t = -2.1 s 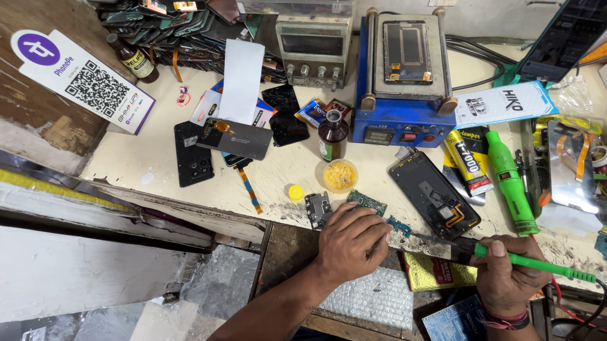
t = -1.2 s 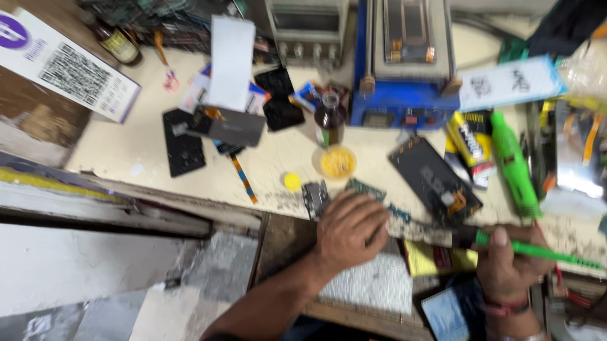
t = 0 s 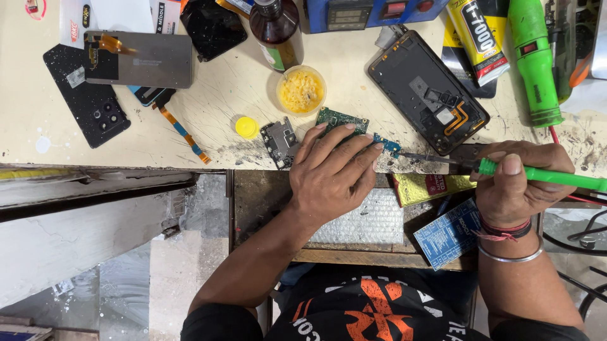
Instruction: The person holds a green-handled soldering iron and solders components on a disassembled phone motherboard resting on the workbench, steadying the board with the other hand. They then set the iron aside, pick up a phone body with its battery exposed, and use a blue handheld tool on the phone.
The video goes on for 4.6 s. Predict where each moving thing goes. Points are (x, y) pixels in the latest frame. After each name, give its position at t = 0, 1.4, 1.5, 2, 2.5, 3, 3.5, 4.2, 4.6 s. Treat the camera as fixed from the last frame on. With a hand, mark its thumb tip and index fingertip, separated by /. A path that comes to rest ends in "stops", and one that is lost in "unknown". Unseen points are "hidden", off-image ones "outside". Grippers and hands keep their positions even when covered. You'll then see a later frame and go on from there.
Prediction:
green-handled soldering iron: (527, 173) (520, 172) (518, 172) (516, 174) (515, 174) (518, 173) (515, 174) (493, 151) (510, 149)
right hand: (512, 156)/(510, 160) (505, 156)/(505, 156) (503, 157)/(504, 157) (501, 157)/(501, 158) (502, 157)/(501, 158) (504, 156)/(502, 157) (502, 157)/(501, 158) (480, 135)/(473, 141) (495, 133)/(486, 142)

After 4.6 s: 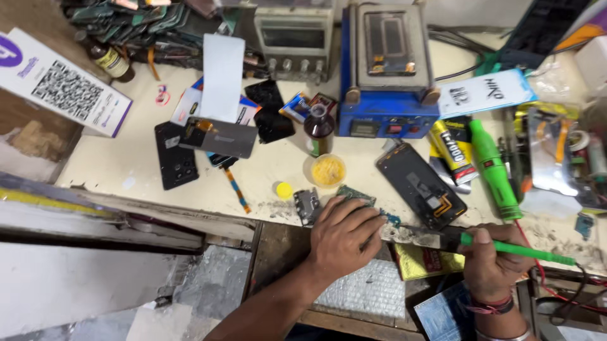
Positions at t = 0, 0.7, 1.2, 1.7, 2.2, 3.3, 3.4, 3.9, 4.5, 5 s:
green-handled soldering iron: (497, 245) (502, 244) (503, 244) (500, 244) (497, 243) (508, 260) (508, 259) (508, 258) (495, 253) (496, 254)
right hand: (482, 230)/(476, 238) (488, 229)/(483, 238) (489, 229)/(483, 238) (487, 229)/(480, 239) (486, 228)/(478, 238) (493, 243)/(494, 249) (494, 242)/(494, 250) (494, 241)/(495, 245) (480, 238)/(480, 242) (480, 238)/(479, 244)

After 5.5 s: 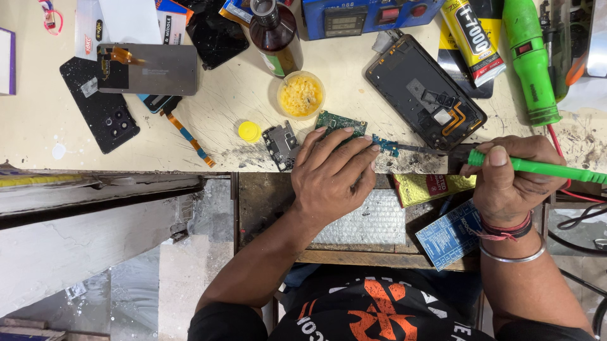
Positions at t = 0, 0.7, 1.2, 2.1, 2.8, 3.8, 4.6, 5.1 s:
green-handled soldering iron: (515, 164) (514, 164) (515, 163) (495, 157) (473, 148) (440, 137) (422, 142) (434, 141)
left hand: (369, 160)/(375, 150) (369, 159)/(375, 149) (369, 160)/(375, 150) (364, 156)/(370, 145) (358, 152)/(364, 143) outside unknown
right hand: (499, 149)/(494, 154) (499, 149)/(494, 153) (500, 148)/(495, 151) (476, 142)/(471, 151) (457, 137)/(451, 142) (426, 130)/(424, 137) (408, 138)/(411, 144) (420, 134)/(418, 139)

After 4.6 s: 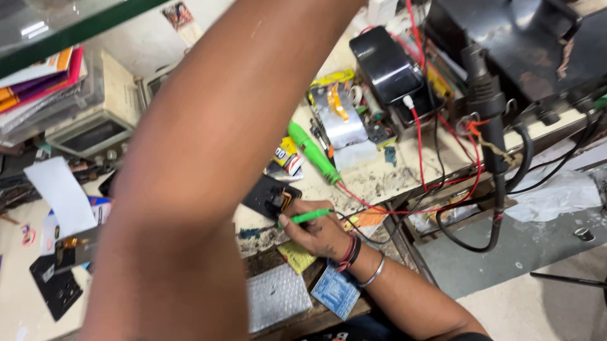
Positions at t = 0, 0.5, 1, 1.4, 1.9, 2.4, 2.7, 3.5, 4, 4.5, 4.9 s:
green-handled soldering iron: (296, 219) (306, 215) (321, 218) (349, 212) (358, 212) (354, 213) (353, 212) (352, 212) (356, 211) (354, 209) (348, 210)
right hand: (282, 220)/(291, 223) (292, 214)/(296, 217) (306, 214)/(311, 219) (331, 207)/(342, 212) (341, 207)/(352, 207) (337, 208)/(348, 210) (336, 207)/(347, 209) (335, 207)/(346, 209) (339, 206)/(350, 209) (337, 205)/(346, 209) (332, 206)/(340, 210)

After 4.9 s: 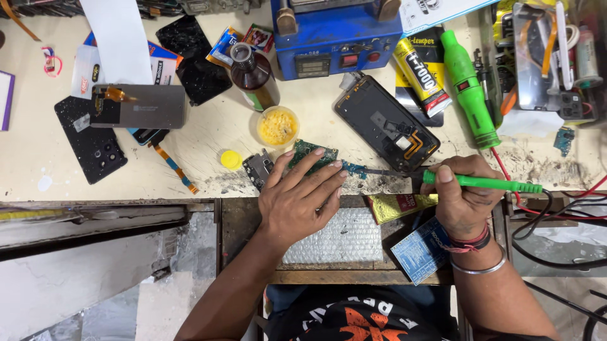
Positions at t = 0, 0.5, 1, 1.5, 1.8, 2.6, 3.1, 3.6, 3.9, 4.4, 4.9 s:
green-handled soldering iron: (459, 180) (454, 180) (453, 180) (453, 180) (453, 180) (469, 175) (473, 161) (480, 147) (459, 143) (459, 143) (476, 150)
left hand: (336, 187)/(343, 175) (335, 186)/(341, 175) (335, 185)/(341, 174) (335, 185)/(341, 174) (334, 186)/(340, 175) (346, 184)/(348, 169) (348, 180)/(352, 166) (352, 176)/(356, 161) (354, 174)/(357, 159) (354, 175)/(358, 160) (350, 177)/(353, 163)
right hand: (444, 169)/(443, 176) (439, 168)/(439, 176) (439, 167)/(437, 176) (438, 168)/(436, 175) (439, 168)/(437, 176) (454, 162)/(454, 175) (458, 152)/(455, 163) (466, 146)/(456, 147) (471, 127)/(454, 127) (474, 135)/(460, 136) (464, 146)/(456, 151)

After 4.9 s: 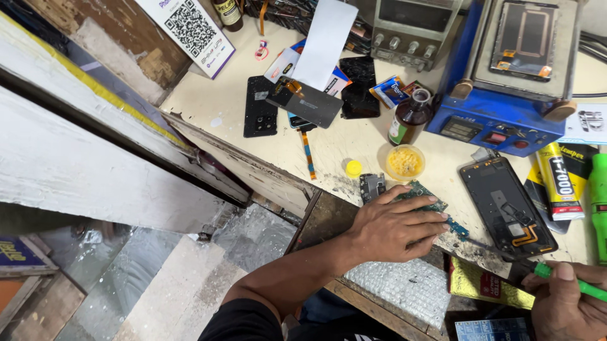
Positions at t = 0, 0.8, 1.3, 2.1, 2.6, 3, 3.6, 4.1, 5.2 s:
green-handled soldering iron: (580, 285) (581, 287) (573, 297) (518, 276) (511, 268) (511, 266) (509, 264) (503, 259) (501, 257)
left hand: (433, 239)/(441, 228) (431, 238)/(439, 228) (425, 239)/(434, 229) (405, 227)/(414, 222) (388, 224)/(397, 217) (379, 221)/(389, 213) (373, 218)/(384, 210) (372, 215)/(383, 207) (369, 212)/(380, 205)
right hand: (567, 274)/(554, 275) (565, 269)/(554, 281) (557, 276)/(546, 286) (505, 260)/(497, 268) (500, 253)/(491, 262) (497, 250)/(488, 256) (496, 249)/(488, 255) (490, 245)/(484, 251) (488, 244)/(483, 248)

